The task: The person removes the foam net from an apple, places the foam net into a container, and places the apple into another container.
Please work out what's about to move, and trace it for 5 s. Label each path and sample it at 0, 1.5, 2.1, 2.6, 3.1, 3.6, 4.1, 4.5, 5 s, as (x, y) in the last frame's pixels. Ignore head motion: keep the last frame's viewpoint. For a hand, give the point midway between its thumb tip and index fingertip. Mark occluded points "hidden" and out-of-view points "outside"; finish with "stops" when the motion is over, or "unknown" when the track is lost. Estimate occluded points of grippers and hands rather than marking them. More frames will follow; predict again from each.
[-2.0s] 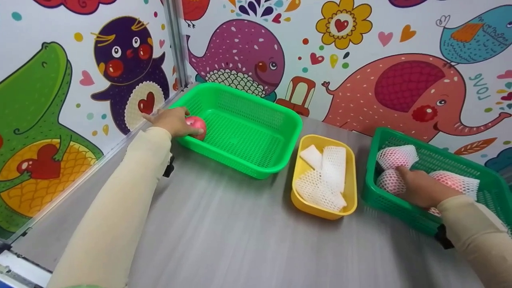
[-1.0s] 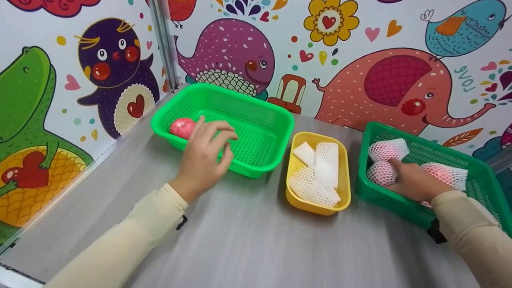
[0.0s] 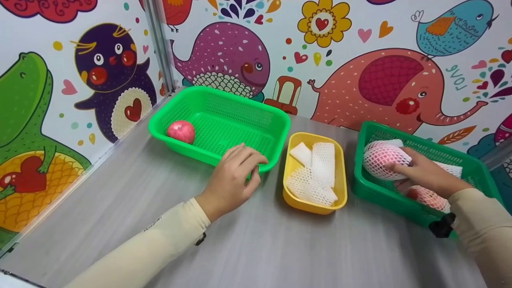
pinkish red apple: (386, 162) (359, 179) (332, 194) (322, 190) (310, 193) (302, 220) (288, 243) stops
white foam net: (386, 162) (363, 179) (336, 194) (327, 190) (317, 193) (309, 219) (293, 244) stops
left hand: (262, 169) (297, 196) (309, 198) (307, 197) (300, 196) (295, 221) (281, 242) stops
right hand: (390, 163) (364, 176) (339, 187) (331, 177) (322, 186) (311, 207) (291, 244) (289, 248) (289, 249)

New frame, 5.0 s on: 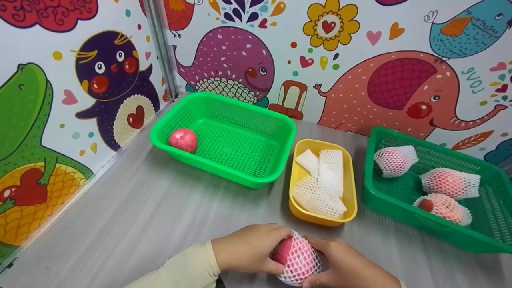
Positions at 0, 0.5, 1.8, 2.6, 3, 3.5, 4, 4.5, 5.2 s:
pinkish red apple: (295, 258) (296, 253) (295, 251) (294, 249) (294, 250) (294, 250) (292, 252) (291, 254) (282, 252)

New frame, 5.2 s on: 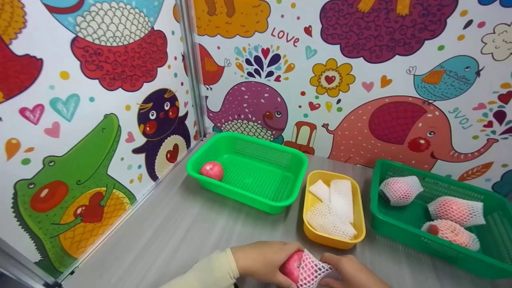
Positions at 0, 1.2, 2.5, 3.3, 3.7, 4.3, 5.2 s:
pinkish red apple: (298, 267) (292, 259) (243, 171) (237, 177) stops
white foam net: (312, 270) (357, 213) (312, 207) (312, 205) (315, 208) stops
left hand: (300, 274) (293, 264) (244, 175) (238, 178) (236, 178) (246, 164) (256, 241)
right hand: (317, 281) (364, 211) (308, 225) (307, 225) (315, 224) (359, 210) (442, 231)

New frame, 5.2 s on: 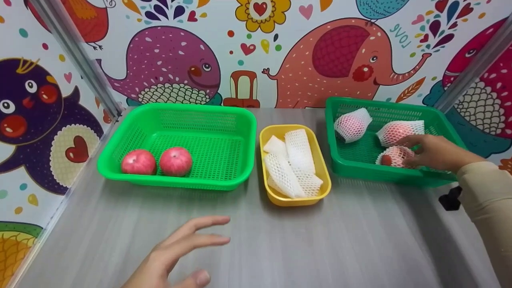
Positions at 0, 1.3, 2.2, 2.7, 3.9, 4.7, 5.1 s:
red-yellow apple: (397, 158) (394, 157) (393, 150) (400, 141) (356, 170) (298, 253) (292, 254)
white foam net: (398, 158) (393, 157) (391, 150) (400, 141) (355, 170) (297, 254) (292, 255)
left hand: (218, 253) (211, 251) (205, 253) (205, 252) (227, 252) (259, 258) (268, 264)
right hand: (396, 158) (391, 161) (394, 154) (400, 145) (354, 172) (299, 252) (293, 256)

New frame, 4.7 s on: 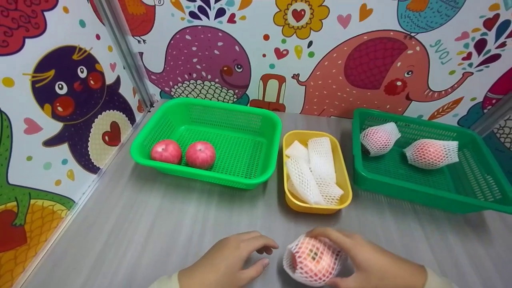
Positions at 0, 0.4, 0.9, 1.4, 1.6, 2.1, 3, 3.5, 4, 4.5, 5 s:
red-yellow apple: (313, 259) (306, 259) (306, 259) (304, 261) (300, 262) (296, 264) (280, 261) stops
white foam net: (312, 260) (306, 260) (306, 259) (308, 261) (308, 262) (310, 263) (315, 253) (344, 185) (320, 158) (308, 168) (301, 173)
left hand: (273, 258) (282, 266) (291, 261) (298, 263) (301, 266) (300, 269) (286, 266) stops
right hand: (313, 258) (307, 261) (304, 259) (307, 259) (307, 260) (308, 264) (324, 253) (353, 189) (324, 175) (309, 197) (299, 195)

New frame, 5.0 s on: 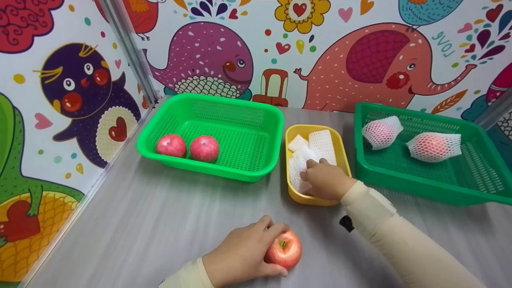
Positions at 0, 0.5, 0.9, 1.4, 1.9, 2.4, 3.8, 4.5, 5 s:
red-yellow apple: (283, 250) (278, 216) (246, 150) (234, 150) (233, 150) (233, 152) (216, 138) (221, 139) (235, 151)
left hand: (289, 257) (286, 217) (251, 154) (237, 152) (237, 153) (237, 154) (219, 141) (225, 142) (238, 152)

